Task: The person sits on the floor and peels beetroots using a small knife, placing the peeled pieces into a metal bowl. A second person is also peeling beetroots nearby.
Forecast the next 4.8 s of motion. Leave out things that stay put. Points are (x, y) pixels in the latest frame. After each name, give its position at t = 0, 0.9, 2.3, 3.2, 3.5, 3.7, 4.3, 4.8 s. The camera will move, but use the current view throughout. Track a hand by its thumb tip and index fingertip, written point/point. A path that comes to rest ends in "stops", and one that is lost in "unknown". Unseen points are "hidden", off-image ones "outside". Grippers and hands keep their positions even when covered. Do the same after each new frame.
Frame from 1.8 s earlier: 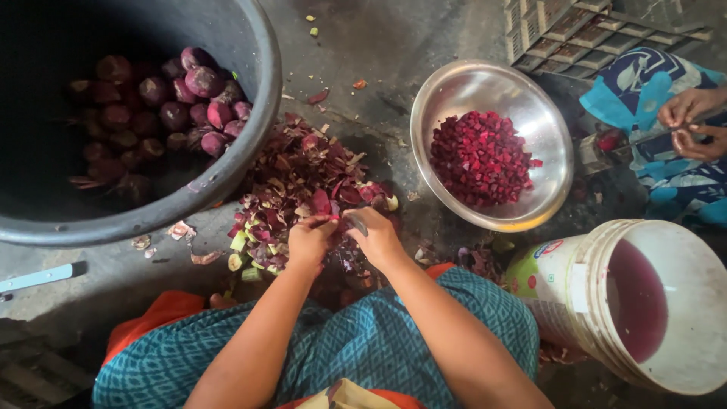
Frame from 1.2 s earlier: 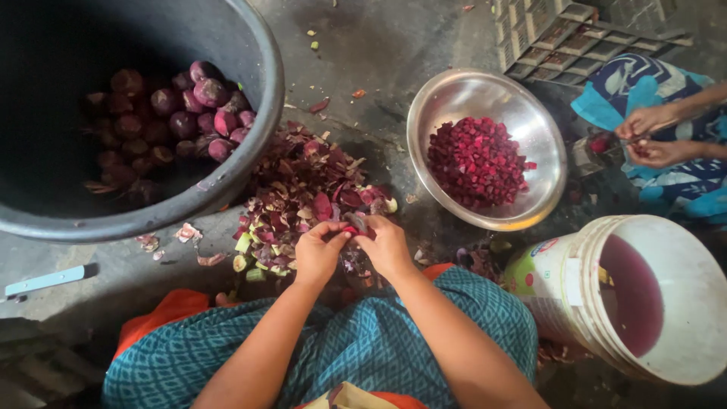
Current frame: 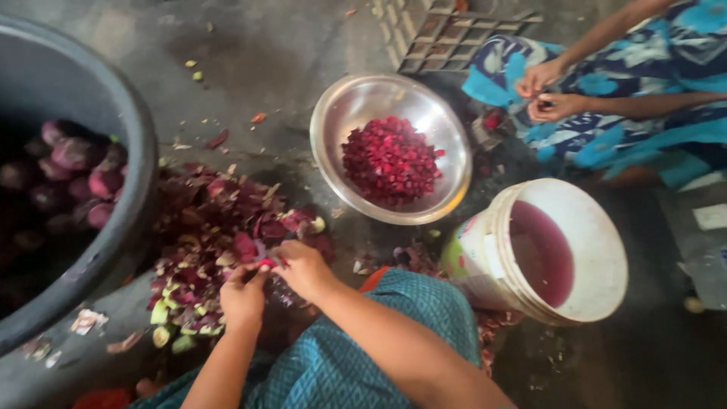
beetroot piece: (264, 265) (260, 273) (268, 292) (274, 280) (270, 275) (273, 273) (270, 267) (243, 250)
left hand: (267, 268)/(264, 267) (268, 274)/(257, 269) (267, 277)/(268, 263) (279, 294)/(269, 267) (270, 290)/(257, 268) (272, 284)/(259, 262) (274, 275)/(266, 264) (242, 258)/(240, 247)
right hand: (272, 268)/(276, 255) (278, 271)/(274, 265) (286, 278)/(284, 272) (288, 294)/(282, 279) (287, 284)/(276, 265) (288, 279)/(279, 261) (287, 265)/(277, 254) (289, 240)/(283, 226)

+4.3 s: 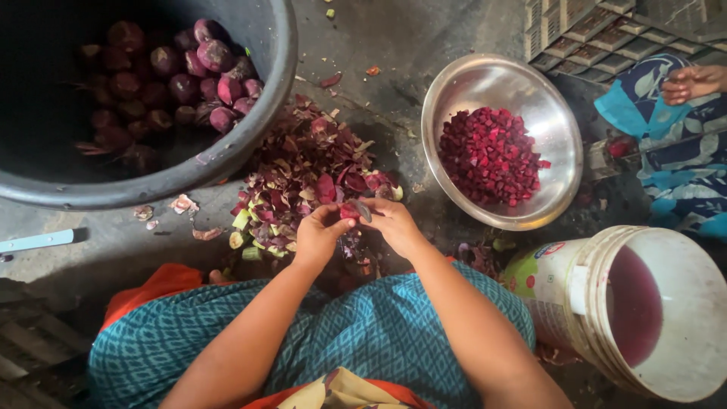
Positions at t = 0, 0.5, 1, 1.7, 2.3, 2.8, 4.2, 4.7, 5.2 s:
small knife: (361, 210) (364, 206) (364, 204) (362, 208) (350, 216) (366, 229) (356, 214) stops
beetroot piece: (349, 212) (332, 188) (359, 216) (353, 214) (335, 221) (342, 229) (329, 218) (326, 215) (355, 218)
left hand: (352, 221)/(346, 208) (330, 194)/(330, 184) (358, 231)/(351, 207) (353, 220)/(348, 209) (342, 222)/(337, 222) (354, 235)/(351, 223) (330, 222)/(325, 213) (333, 221)/(325, 212) (343, 219)/(340, 213)
right hand: (364, 217)/(357, 203) (376, 194)/(374, 179) (365, 227)/(360, 211) (366, 218)/(361, 209) (354, 219)/(353, 225) (366, 239)/(366, 235) (352, 228)/(357, 216) stops

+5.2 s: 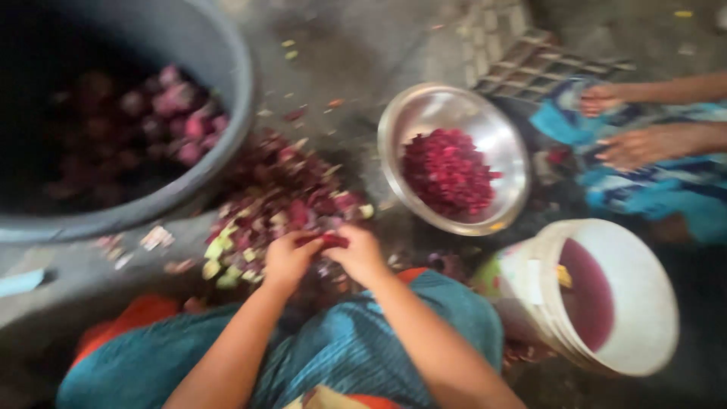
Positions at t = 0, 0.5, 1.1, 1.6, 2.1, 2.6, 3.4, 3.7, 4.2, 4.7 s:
beetroot piece: (329, 241) (313, 237) (325, 235) (313, 237) (319, 234) (311, 237) (301, 240) (304, 240) (304, 239) (312, 253)
right hand: (325, 252)/(326, 238) (326, 242)/(329, 225) (326, 244)/(328, 222) (323, 240)/(327, 221) (325, 240)/(326, 223) (336, 238)/(338, 232) (319, 240)/(323, 231) (322, 245)/(326, 230) (322, 238)/(325, 228) (327, 243)/(328, 232)

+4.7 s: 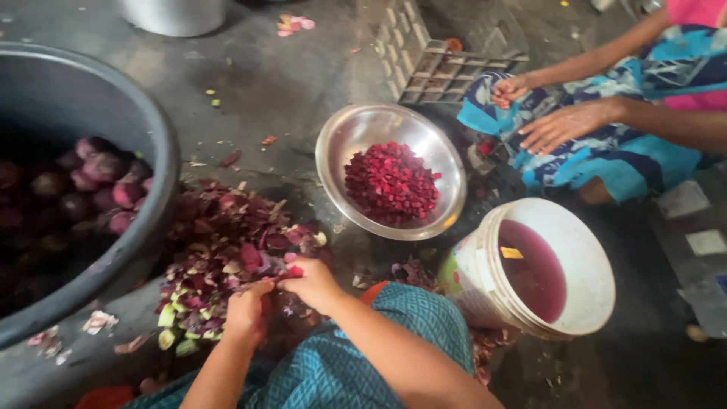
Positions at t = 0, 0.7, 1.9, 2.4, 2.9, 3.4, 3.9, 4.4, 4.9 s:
small knife: (276, 276) (268, 264) (269, 268) (275, 268) (267, 257) (268, 263) stops
beetroot piece: (267, 295) (263, 284) (261, 277) (257, 282) (263, 277) (265, 277) (269, 279) (263, 276) (257, 276)
left hand: (271, 285)/(276, 276) (269, 295)/(262, 268) (266, 284)/(253, 270) (258, 274)/(262, 274) (265, 283)/(265, 275) (265, 287)/(257, 269) (260, 290)/(257, 275) (258, 283)/(254, 271) (258, 279)/(252, 272)
right hand: (278, 283)/(278, 271) (282, 286)/(278, 273) (275, 273)/(268, 268) (275, 265)/(271, 268) (278, 278)/(272, 274) (277, 282)/(274, 268) (279, 287)/(277, 265) (275, 282)/(266, 260) (274, 270)/(267, 258)

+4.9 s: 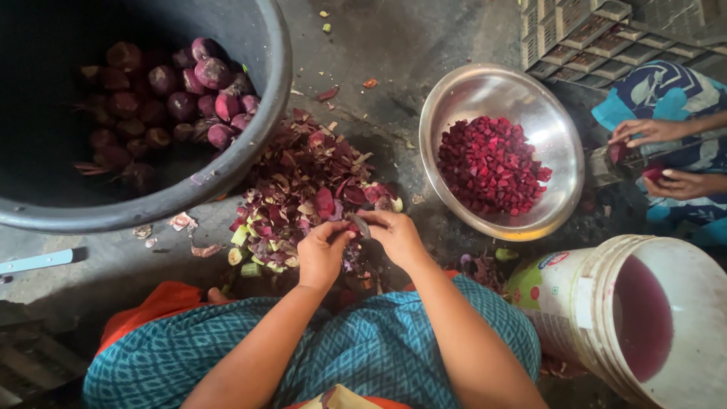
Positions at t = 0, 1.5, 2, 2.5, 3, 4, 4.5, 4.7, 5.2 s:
left hand: (350, 233)/(346, 224) (349, 230)/(351, 220) (336, 230)/(338, 223) (353, 235)/(352, 224) (342, 229)/(341, 223) stops
right hand: (366, 229)/(361, 215) (360, 243)/(362, 225) (349, 237)/(357, 222) (361, 245)/(362, 225) (353, 236)/(356, 219) stops

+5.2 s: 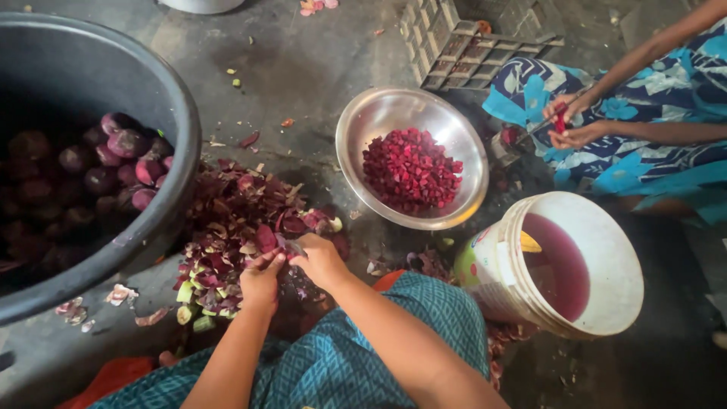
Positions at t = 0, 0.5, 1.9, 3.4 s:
beetroot piece: (278, 260) (296, 251) (285, 260) (283, 257)

